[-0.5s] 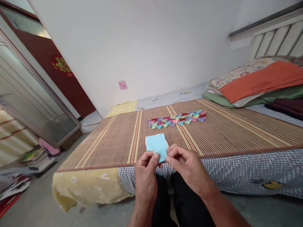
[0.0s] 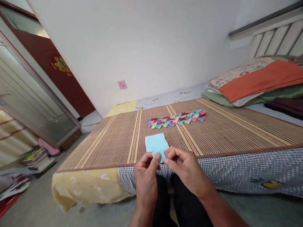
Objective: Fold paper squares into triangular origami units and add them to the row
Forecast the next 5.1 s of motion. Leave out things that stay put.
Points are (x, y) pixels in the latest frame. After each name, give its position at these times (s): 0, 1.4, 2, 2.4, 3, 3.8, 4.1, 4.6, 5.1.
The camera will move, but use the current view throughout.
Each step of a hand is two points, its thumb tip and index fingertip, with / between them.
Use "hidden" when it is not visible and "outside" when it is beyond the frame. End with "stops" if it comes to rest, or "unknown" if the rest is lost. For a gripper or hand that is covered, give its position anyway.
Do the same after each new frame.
light blue folded origami paper: (159, 156) (159, 156) (160, 156) (157, 155) (156, 152) (164, 161) (166, 161) (163, 149) (156, 122)
left hand: (159, 153)/(160, 158) (161, 153)/(160, 160) (163, 155)/(162, 160) (159, 154)/(160, 160) (158, 154)/(156, 160) (163, 155)/(166, 165) (167, 159)/(168, 165) (160, 144)/(164, 153) (155, 119)/(155, 124)
right hand: (164, 159)/(172, 166) (162, 159)/(166, 164) (162, 161)/(170, 166) (158, 158)/(163, 164) (156, 155)/(160, 165) (167, 155)/(164, 158) (167, 152)/(168, 160) (161, 140)/(163, 148) (154, 117)/(155, 121)

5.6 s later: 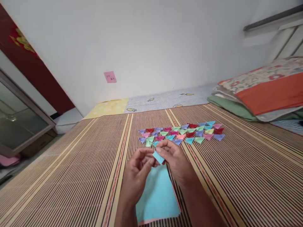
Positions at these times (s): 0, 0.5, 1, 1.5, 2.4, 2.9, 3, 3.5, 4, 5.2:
light blue folded origami paper: (159, 157) (153, 156) (147, 153) (147, 154) (146, 155) (147, 155) (146, 156) (147, 156) (150, 155) (150, 155)
left hand: (156, 157)/(155, 152) (151, 161)/(151, 159) (146, 157)/(144, 155) (145, 154)/(145, 157) (145, 154)/(143, 155) (148, 154)/(144, 152) (150, 154)/(147, 157) (148, 154)/(145, 158) (148, 154)/(147, 157) (150, 155)/(149, 156)
right hand: (156, 147)/(158, 150) (156, 148)/(154, 149) (153, 156)/(151, 155) (150, 154)/(151, 157) (148, 153)/(151, 157) (149, 152)/(152, 151) (150, 153)/(151, 151) (150, 153)/(153, 162) (151, 152)/(154, 159) (154, 155)/(155, 162)

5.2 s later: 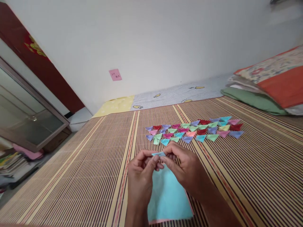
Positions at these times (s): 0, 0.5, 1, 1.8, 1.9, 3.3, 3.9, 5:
left hand: (159, 154)/(158, 155) (160, 153)/(159, 154) (158, 153)/(157, 150) (156, 154)/(154, 154) (156, 155)/(154, 154) (155, 150)/(159, 155) (154, 153)/(154, 151) (156, 152)/(152, 155)
right hand: (164, 155)/(164, 162) (164, 153)/(161, 157) (168, 150)/(163, 151) (161, 152)/(162, 157) (161, 152)/(163, 157) (163, 150)/(164, 149) (163, 151)/(161, 153) (161, 152)/(160, 151)

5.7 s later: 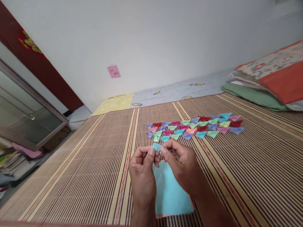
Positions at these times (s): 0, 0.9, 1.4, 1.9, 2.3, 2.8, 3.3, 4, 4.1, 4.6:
light blue folded origami paper: (156, 148) (159, 147) (158, 147) (158, 147) (157, 149) (156, 149) (158, 149) (160, 154) (160, 154) (164, 157)
left hand: (155, 148)/(155, 153) (156, 148)/(156, 158) (156, 148)/(155, 158) (157, 148)/(156, 157) (160, 149)/(160, 155) (158, 149)/(159, 157) (152, 146)/(157, 154) (160, 150)/(160, 154) (160, 150)/(160, 155) (162, 150)/(168, 156)
right hand: (161, 148)/(161, 156) (167, 149)/(164, 147) (165, 149)/(167, 157) (165, 149)/(165, 153) (163, 149)/(167, 152) (162, 148)/(164, 158) (162, 149)/(164, 158) (165, 148)/(163, 155) (166, 147)/(163, 152) (167, 148)/(166, 154)

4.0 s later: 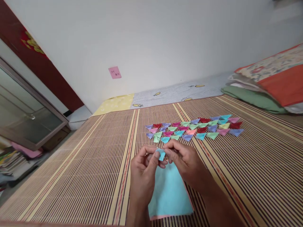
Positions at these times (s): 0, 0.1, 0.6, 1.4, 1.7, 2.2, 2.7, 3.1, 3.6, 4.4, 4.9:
light blue folded origami paper: (161, 154) (161, 155) (164, 157) (164, 152) (162, 152) (166, 152) (166, 154) (165, 149) (168, 149) (167, 155) (163, 153)
left hand: (161, 151)/(160, 154) (161, 151)/(161, 155) (163, 150)/(168, 157) (163, 150)/(163, 151) (164, 152)/(167, 153) (164, 153)/(168, 154) (168, 154)/(171, 153) (164, 152)/(166, 154) (164, 152)/(168, 149) (164, 153)/(168, 153) (165, 154)/(168, 158)
right hand: (166, 148)/(164, 155) (166, 148)/(164, 153) (167, 148)/(166, 155) (177, 143)/(175, 148) (175, 148)/(168, 152) (175, 152)/(169, 151) (177, 149)/(169, 153) (173, 147)/(169, 147) (173, 148)/(173, 153) (172, 149)/(172, 151) (171, 151)/(168, 154)

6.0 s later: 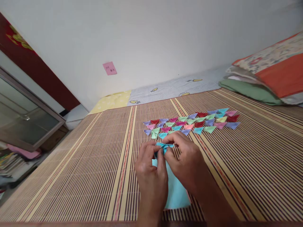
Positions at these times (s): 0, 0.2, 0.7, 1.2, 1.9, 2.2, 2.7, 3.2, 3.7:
right hand: (172, 148)/(164, 146) (173, 147)/(164, 140) (163, 146)/(159, 139) (168, 145)/(162, 144) (171, 145)/(166, 143) (170, 146)/(165, 145) (168, 143)/(164, 147) (164, 146)/(162, 140) (168, 141)/(170, 147)

